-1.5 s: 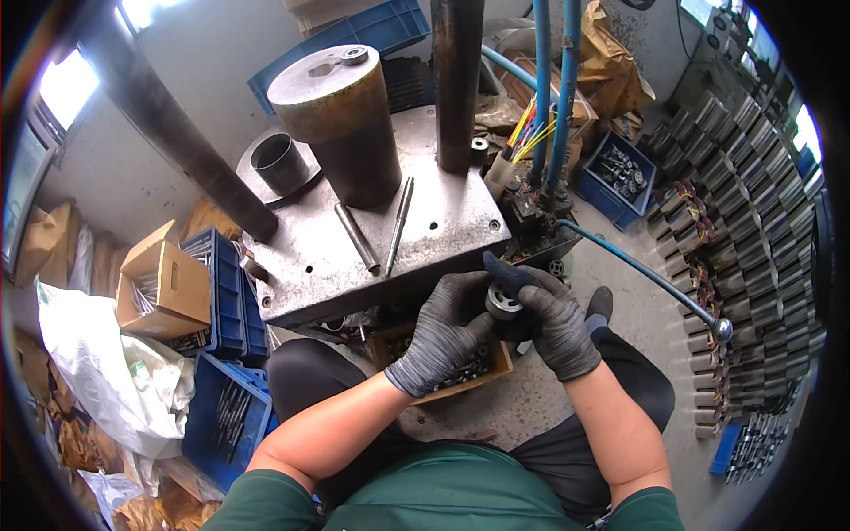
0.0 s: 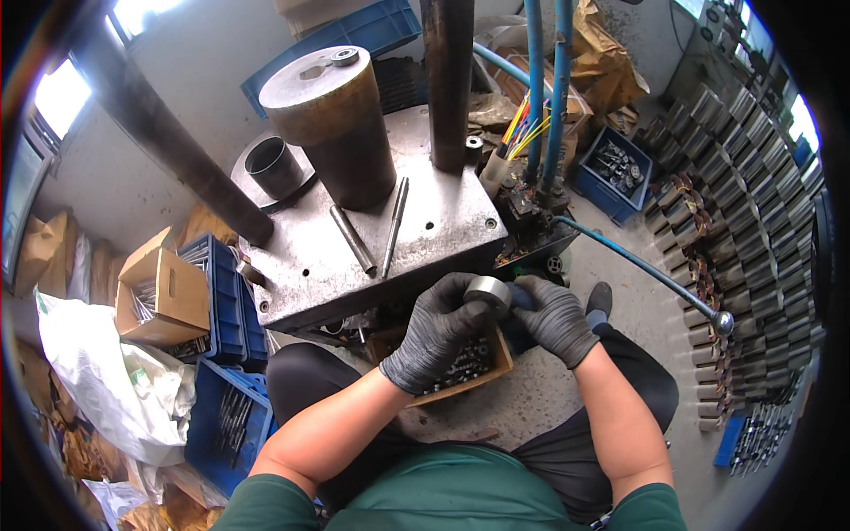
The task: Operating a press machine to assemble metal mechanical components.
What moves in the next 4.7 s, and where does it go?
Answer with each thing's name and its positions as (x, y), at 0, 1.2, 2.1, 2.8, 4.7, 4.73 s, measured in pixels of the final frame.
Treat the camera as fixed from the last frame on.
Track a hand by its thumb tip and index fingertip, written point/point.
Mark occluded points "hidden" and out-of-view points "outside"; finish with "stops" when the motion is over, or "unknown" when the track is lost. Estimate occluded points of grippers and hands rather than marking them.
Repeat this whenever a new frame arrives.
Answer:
round metal rotor with holes: (487, 295) (498, 312) (508, 292) hidden (509, 328) (511, 327)
dark blue cloth: (519, 308) (533, 273) (523, 274) (493, 291) (517, 276) (512, 275)
left hand: (487, 303)/(488, 290) (503, 330)/(494, 299) (485, 302)/(479, 279) (490, 311)/(496, 285) (506, 339)/(502, 309) (506, 340)/(502, 308)
right hand: (509, 309)/(514, 282) (549, 281)/(530, 257) (524, 289)/(516, 263) (490, 309)/(489, 282) (519, 283)/(524, 262) (521, 281)/(523, 263)

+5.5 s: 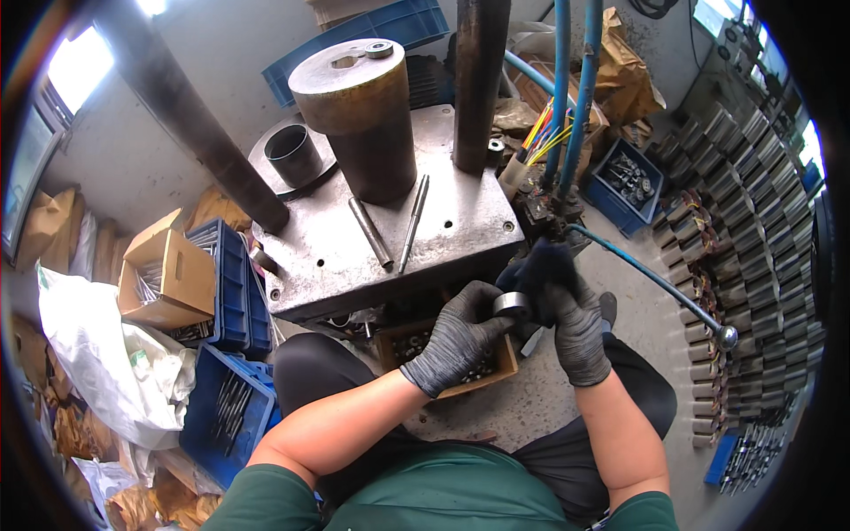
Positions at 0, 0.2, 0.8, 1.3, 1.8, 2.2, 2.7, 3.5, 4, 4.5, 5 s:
round metal rotor with holes: (511, 305) (505, 304) (485, 285) (469, 239) (466, 237) (469, 238) (447, 223) (346, 60) (341, 55) stops
dark blue cloth: (539, 276) (540, 272) (552, 253) (529, 293) stops
thin steel shaft: (413, 223) (413, 223) (413, 223) (413, 223) (413, 223) (413, 223) (413, 223) (413, 223) (413, 223) (413, 223) (427, 209)
left hand: (513, 321)/(505, 299) (500, 314)/(491, 290) (484, 295)/(472, 274) (449, 231)/(441, 214) (468, 241)/(460, 209) (470, 239)/(468, 208) (451, 226)/(438, 184) (347, 69)/(346, 57) (377, 169)/(373, 150) (448, 279)/(449, 256) (420, 210)/(417, 192)
right hand: (551, 284)/(532, 266) (564, 282)/(527, 261) (572, 261)/(580, 236) (576, 277)/(578, 267) (575, 287)/(579, 279) (567, 314)/(559, 310) (551, 330)/(548, 293) (531, 355)/(522, 320) (522, 340)/(518, 326) (470, 365)/(468, 357) (447, 361)/(444, 341)

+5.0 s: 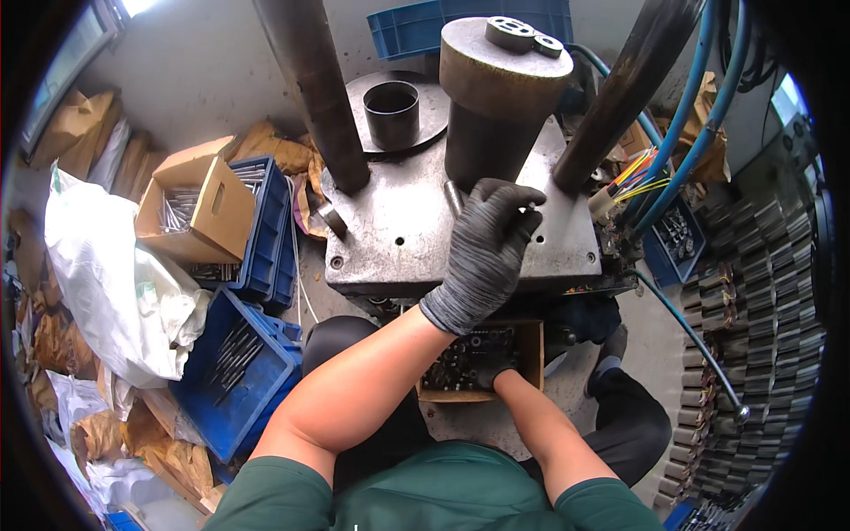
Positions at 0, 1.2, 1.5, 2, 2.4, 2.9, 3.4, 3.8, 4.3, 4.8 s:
thin steel shaft: (522, 215) (562, 208) (532, 202) (572, 215) (527, 179) (576, 304) (576, 330) (573, 320) (583, 317) (564, 311)
small metal bushing: hidden hidden hidden hidden hidden (598, 308) (609, 297) (589, 307) (595, 312) (570, 316)
left hand: (530, 219)/(533, 200) (549, 231)/(543, 215) (525, 236)/(517, 217) (549, 242)/(545, 225) (547, 222)/(537, 214) (577, 340)/(581, 327) (558, 375)/(557, 363) (557, 365)/(559, 352) (555, 363)/(560, 341) (565, 353)/(569, 330)
right hand: (464, 359)/(465, 338) (466, 359)/(465, 337) (453, 352)/(457, 330) (498, 377)/(480, 359) (577, 240)/(571, 230) (605, 303)/(601, 285) (621, 298)/(616, 280) (599, 306)/(587, 295) (610, 307)/(592, 295) (581, 318)/(574, 300)

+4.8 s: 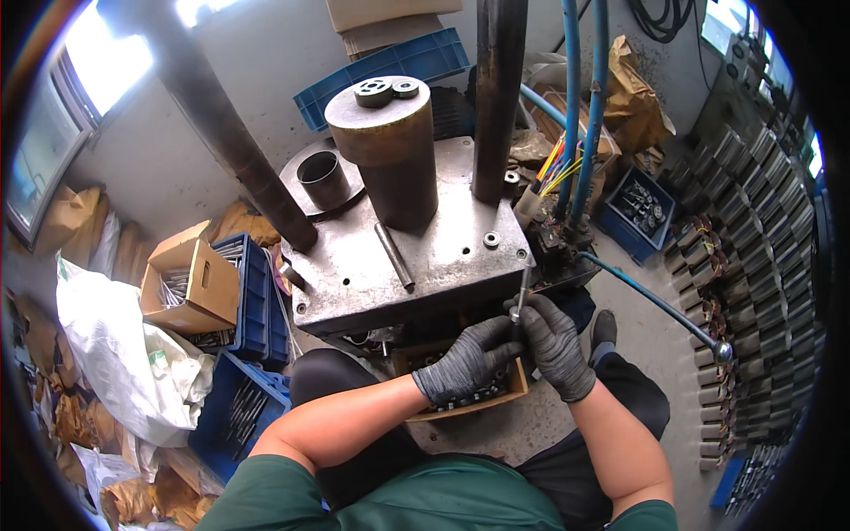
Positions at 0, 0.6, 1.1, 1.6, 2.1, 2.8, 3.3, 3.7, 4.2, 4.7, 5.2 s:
thin steel shaft: (518, 311) (446, 324) (431, 312) (390, 205) (344, 83) (363, 73) (374, 63) (380, 58) (382, 56) (382, 56) (382, 64)
steel tube sleeve: (393, 256) (393, 256) (398, 245) (333, 203) (281, 33) (337, 17) (364, 4) (370, 1) outside outside (371, 5)
small metal bushing: (515, 313) (440, 317) (424, 299) (375, 184) (323, 59) (357, 59) (371, 52) (377, 49) (380, 44) (381, 44) (378, 54)
blue press lever with ball knob: (656, 299) (656, 299) (656, 299) (656, 299) (656, 299) (656, 299) (640, 288) (631, 309) (632, 322) (635, 324) (638, 305)
left hand: (521, 348)/(524, 326) (466, 331)/(469, 332) (443, 319)/(441, 316) (394, 222)/(376, 186) (338, 69)/(323, 52) (366, 80)/(370, 65) (379, 76)/(381, 65) (382, 63)/(378, 64) (388, 59)/(383, 59) (391, 58)/(387, 59) (395, 60)/(376, 57)
right hand: (526, 312)/(517, 298) (556, 315)/(548, 295) (528, 322)/(531, 301) (509, 355)/(509, 328) (490, 382)/(479, 351) (517, 388)/(512, 361) (653, 358)/(661, 320) (628, 405)/(641, 375) (645, 397)/(651, 392) (642, 399)/(649, 389) (672, 354)/(673, 337)

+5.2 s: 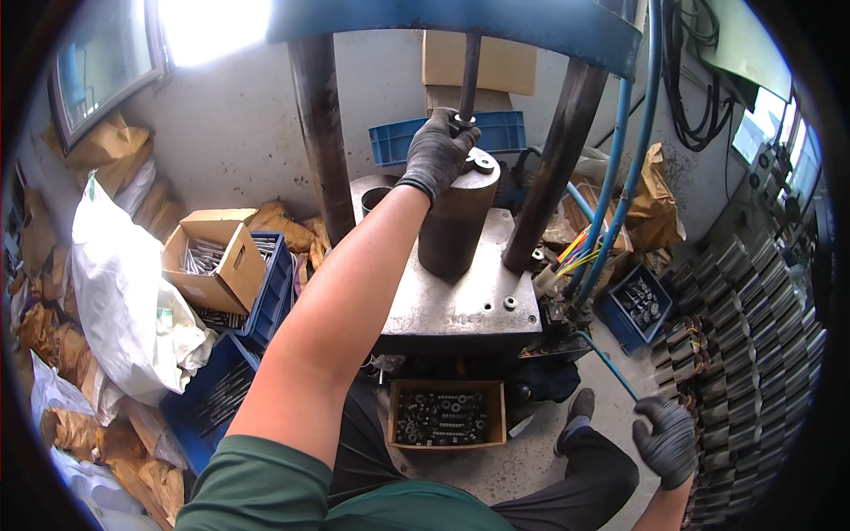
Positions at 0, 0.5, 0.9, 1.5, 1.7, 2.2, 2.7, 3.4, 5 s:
blue press lever with ball knob: (620, 377) (643, 329) (612, 396) (617, 391) (618, 391) (618, 389) (621, 385) (635, 301) (641, 381)
left hand: (476, 132)/(460, 123) (461, 122)/(452, 119) (461, 117)/(465, 119) (462, 122)/(467, 126) (461, 123)/(464, 127) (460, 126)/(465, 130) (458, 129)/(466, 132) (433, 122)/(441, 110) (482, 129)/(476, 132)
right hand: (643, 417)/(646, 404) (694, 278)/(699, 258) (609, 462)/(612, 454) (622, 451)/(625, 441) (621, 450)/(624, 442) (625, 446)/(625, 436) (633, 434)/(633, 424) (674, 213)/(677, 222) (513, 304)/(519, 299)

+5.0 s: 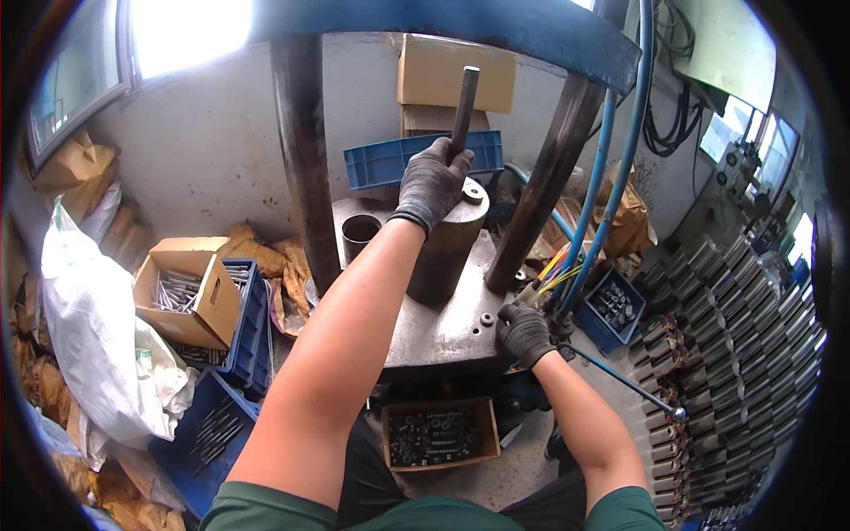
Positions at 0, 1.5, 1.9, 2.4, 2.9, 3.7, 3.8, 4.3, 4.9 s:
round metal rotor with holes: hidden (456, 165) (466, 170) (469, 167) stops
steel tube sleeve: (464, 112) (387, 123) (412, 106) (451, 95) (443, 94) (477, 87) (479, 86) (478, 85) (470, 87)
small metal bushing: (486, 320) (459, 188) (472, 188) hidden hidden hidden hidden hidden hidden
blue press lever with ball knob: (624, 378) (624, 378) (624, 378) (603, 369) (624, 339) (610, 365) (605, 374) (596, 387) (596, 383)
left hand: (469, 153)/(461, 155) (443, 139)/(436, 139) (460, 133)/(454, 136) (479, 130)/(468, 134) (475, 127)/(461, 135) (491, 128)/(477, 134) (492, 128)/(478, 134) (488, 127)/(472, 131) (484, 126)/(469, 131)
right hand: (498, 322)/(503, 317) (461, 194)/(470, 181) (474, 201)/(481, 185) (618, 401)/(626, 389) (662, 298)/(691, 257) (654, 370)/(656, 359) (641, 400)/(641, 381) (615, 448)/(614, 436) (615, 446)/(613, 433)

